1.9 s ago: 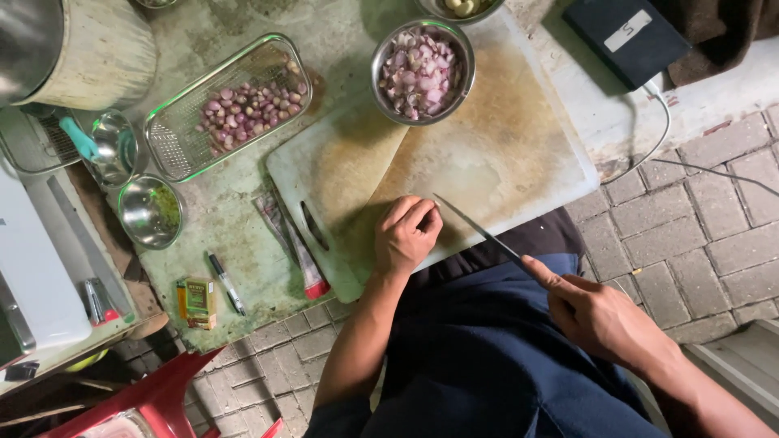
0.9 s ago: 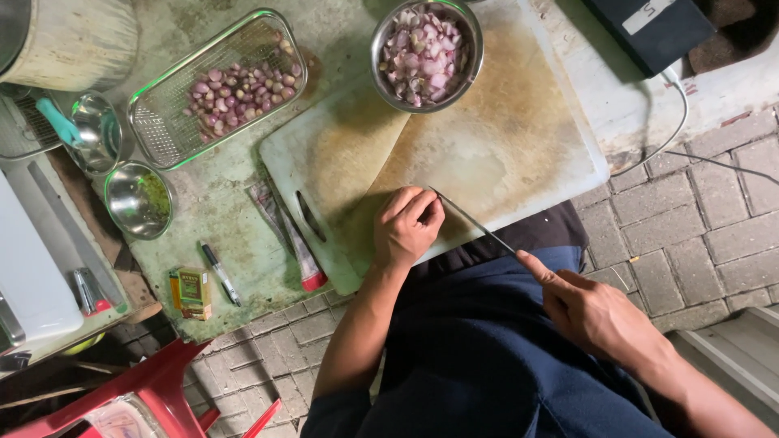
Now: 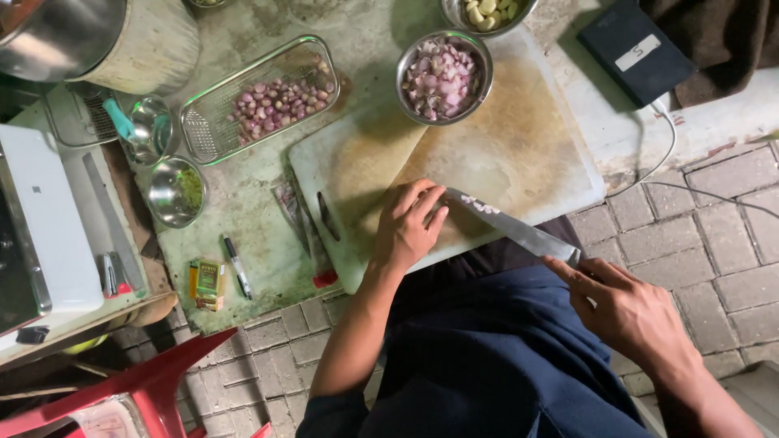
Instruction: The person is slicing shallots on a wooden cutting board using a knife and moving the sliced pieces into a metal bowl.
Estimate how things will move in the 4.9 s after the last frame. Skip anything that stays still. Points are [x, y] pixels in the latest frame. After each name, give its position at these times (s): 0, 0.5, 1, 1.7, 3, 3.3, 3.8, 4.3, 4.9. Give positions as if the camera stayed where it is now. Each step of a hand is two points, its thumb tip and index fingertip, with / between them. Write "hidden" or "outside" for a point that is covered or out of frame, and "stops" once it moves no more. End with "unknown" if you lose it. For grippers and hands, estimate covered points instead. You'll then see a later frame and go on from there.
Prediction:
large kitchen knife: [536, 240] [539, 244] [549, 246] [538, 246] [546, 128] [611, 144] [563, 180] [537, 193] [536, 198]
sliced shallot pieces: [478, 204] [481, 212] [486, 213] [474, 218] [451, 102] hidden hidden hidden hidden
left hand: [443, 205]/[443, 190] [446, 203]/[446, 209] [446, 202]/[446, 207] [440, 201]/[440, 206] [476, 135]/[488, 93] [442, 109]/[448, 75] [350, 78]/[353, 102] [323, 95]/[330, 81] [321, 96]/[324, 97]
right hand: [577, 288]/[548, 257] [576, 289]/[551, 263] [592, 291]/[564, 266] [581, 289]/[553, 266] [577, 175]/[550, 145] [662, 207]/[640, 161] [592, 237]/[591, 187] [563, 245]/[559, 204] [561, 252]/[558, 212]

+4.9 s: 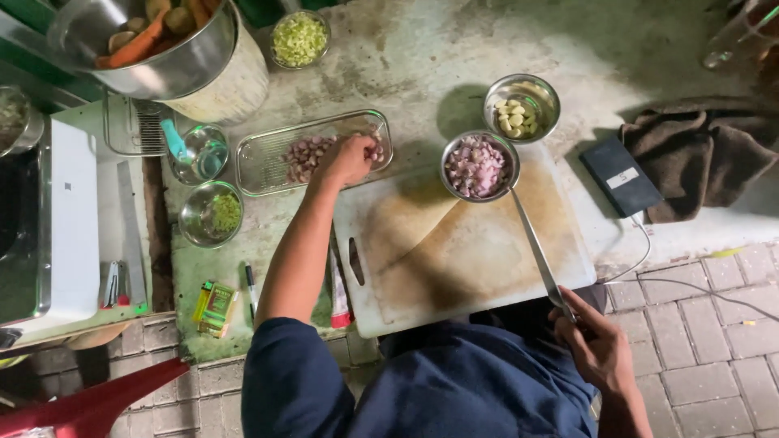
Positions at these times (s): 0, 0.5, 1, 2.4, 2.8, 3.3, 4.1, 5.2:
large kitchen knife: [545, 273] [536, 272] [524, 282] [484, 272] [493, 286] [516, 311] [481, 261] [506, 303]
small peeled shallot: hidden hidden [454, 241] [465, 250] stops
left hand: [370, 157]/[372, 159] [374, 158]/[376, 160] [455, 252]/[462, 248] [462, 255]/[465, 255] [468, 250]/[469, 249] [470, 247]/[472, 251] [463, 256]/[466, 256] [466, 253]/[468, 255]
right hand: [564, 320]/[562, 287] [558, 319]/[553, 289] [542, 325]/[539, 281] [519, 320]/[502, 281] [538, 339]/[516, 301] [555, 367]/[535, 325] [524, 305]/[499, 271] [544, 351]/[523, 315]

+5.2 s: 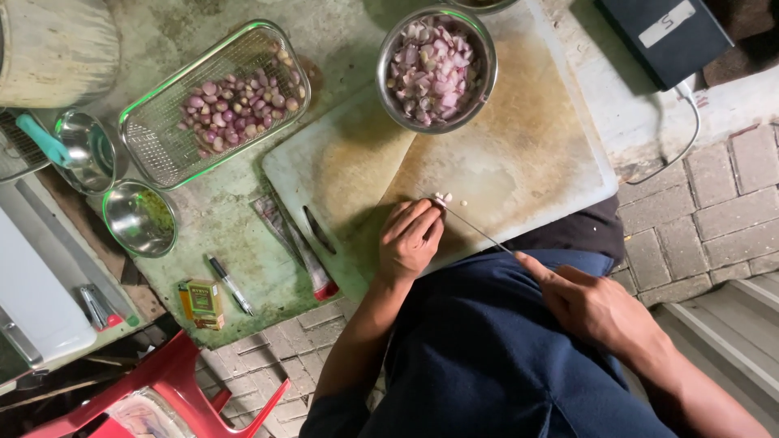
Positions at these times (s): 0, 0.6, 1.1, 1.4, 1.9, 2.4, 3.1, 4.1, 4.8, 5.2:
large kitchen knife: [499, 245] [529, 250] [503, 251] [478, 234] [519, 244] [501, 249] [511, 246] [486, 242] [504, 244] [495, 246]
right hand: [548, 294]/[521, 258] [581, 308]/[559, 268] [551, 306]/[526, 267] [529, 280]/[501, 242] [562, 296]/[544, 257] [547, 301]/[526, 262] [562, 295]/[538, 258] [530, 293]/[509, 253] [552, 295]/[528, 255] [541, 296]/[518, 258]

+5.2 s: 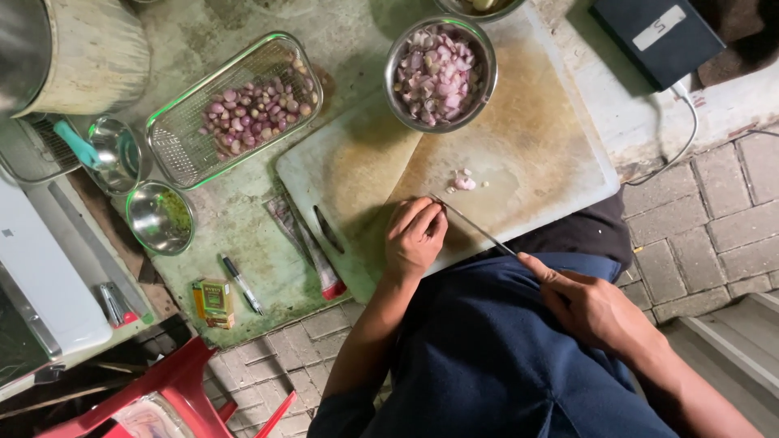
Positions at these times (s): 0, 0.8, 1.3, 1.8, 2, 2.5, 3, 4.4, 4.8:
large kitchen knife: [500, 245] [508, 244] [491, 243] [500, 236] [494, 242] [484, 239] [495, 229] [543, 232] [569, 228]
small peeled shallot: [437, 202] [436, 204] [436, 202] [433, 202] [434, 201] [430, 202] [434, 205] [458, 186] [454, 186]
left hand: [436, 204]/[440, 208] [434, 204]/[438, 207] [434, 204]/[440, 210] [433, 205]/[436, 208] [430, 204]/[434, 207] [428, 204]/[433, 207] [428, 204]/[432, 203] [480, 224]/[474, 197] [441, 203]/[439, 198]
right hand: [546, 294]/[522, 255] [555, 295]/[532, 254] [540, 292]/[513, 259] [545, 286]/[524, 245] [541, 288]/[515, 250] [532, 289]/[506, 248] [545, 277]/[518, 239] [585, 271]/[557, 250] [609, 269]/[596, 238]

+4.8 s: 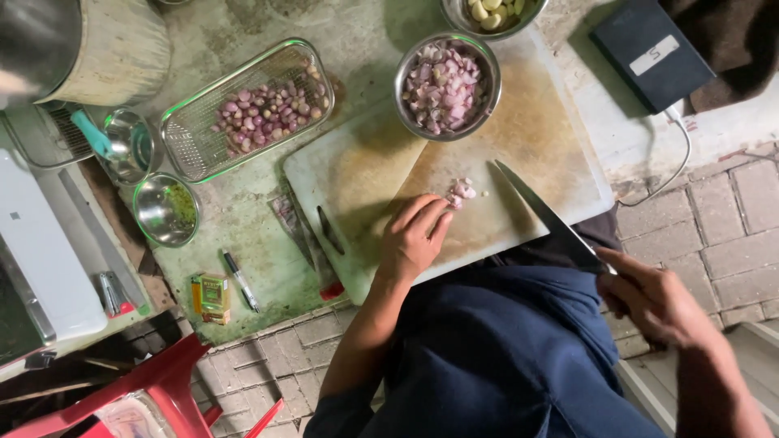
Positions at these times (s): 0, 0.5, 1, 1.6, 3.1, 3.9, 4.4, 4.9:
large kitchen knife: [570, 241] [501, 236] [493, 227] [547, 208] [600, 90] [607, 96] [603, 95] [587, 109]
small peeled shallot: [460, 192] [460, 194] [455, 185] [457, 87] hidden hidden hidden hidden
left hand: [447, 208]/[445, 203] [462, 209]/[455, 172] [461, 195]/[464, 175] [457, 87]/[453, 66] [389, 109]/[386, 123] [379, 110]/[377, 111] [256, 94]/[256, 97] [264, 97]/[252, 99]
right hand: [607, 282]/[595, 252] [532, 267]/[517, 243] [526, 265]/[509, 236] [582, 263]/[575, 232] [589, 152]/[585, 122] [594, 160]/[591, 132] [590, 158]/[593, 122] [584, 165]/[591, 126]

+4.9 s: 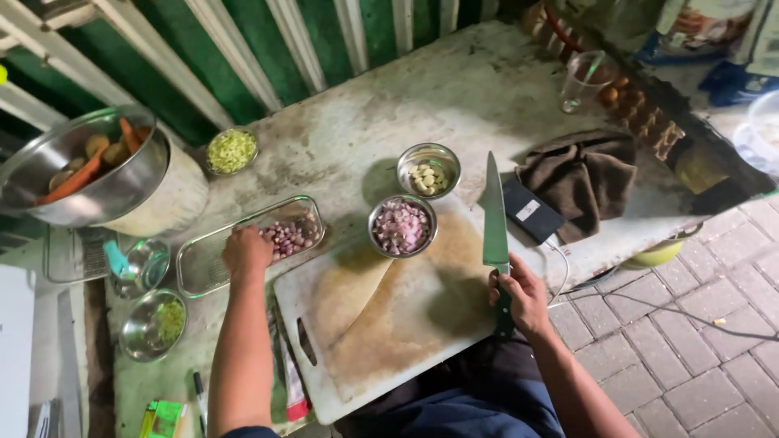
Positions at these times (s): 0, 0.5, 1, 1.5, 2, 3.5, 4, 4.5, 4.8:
large kitchen knife: [495, 238] [492, 242] [467, 310] [446, 345] [451, 360] [466, 374] [438, 346] [476, 381] [457, 369]
small peeled shallot: hidden hidden [402, 318] [404, 313] [408, 309] stops
left hand: [268, 235]/[257, 238] [296, 244]/[294, 237] [412, 326]/[402, 321] [403, 314]/[403, 319] [406, 313]/[405, 311] [413, 306]/[412, 304] stops
right hand: [503, 276]/[501, 250] [499, 278]/[498, 252] [492, 350]/[483, 304] [488, 392]/[467, 353] [490, 419]/[470, 373] outside/[488, 390] [479, 403]/[456, 357] outside/[498, 396] [502, 426]/[476, 381]

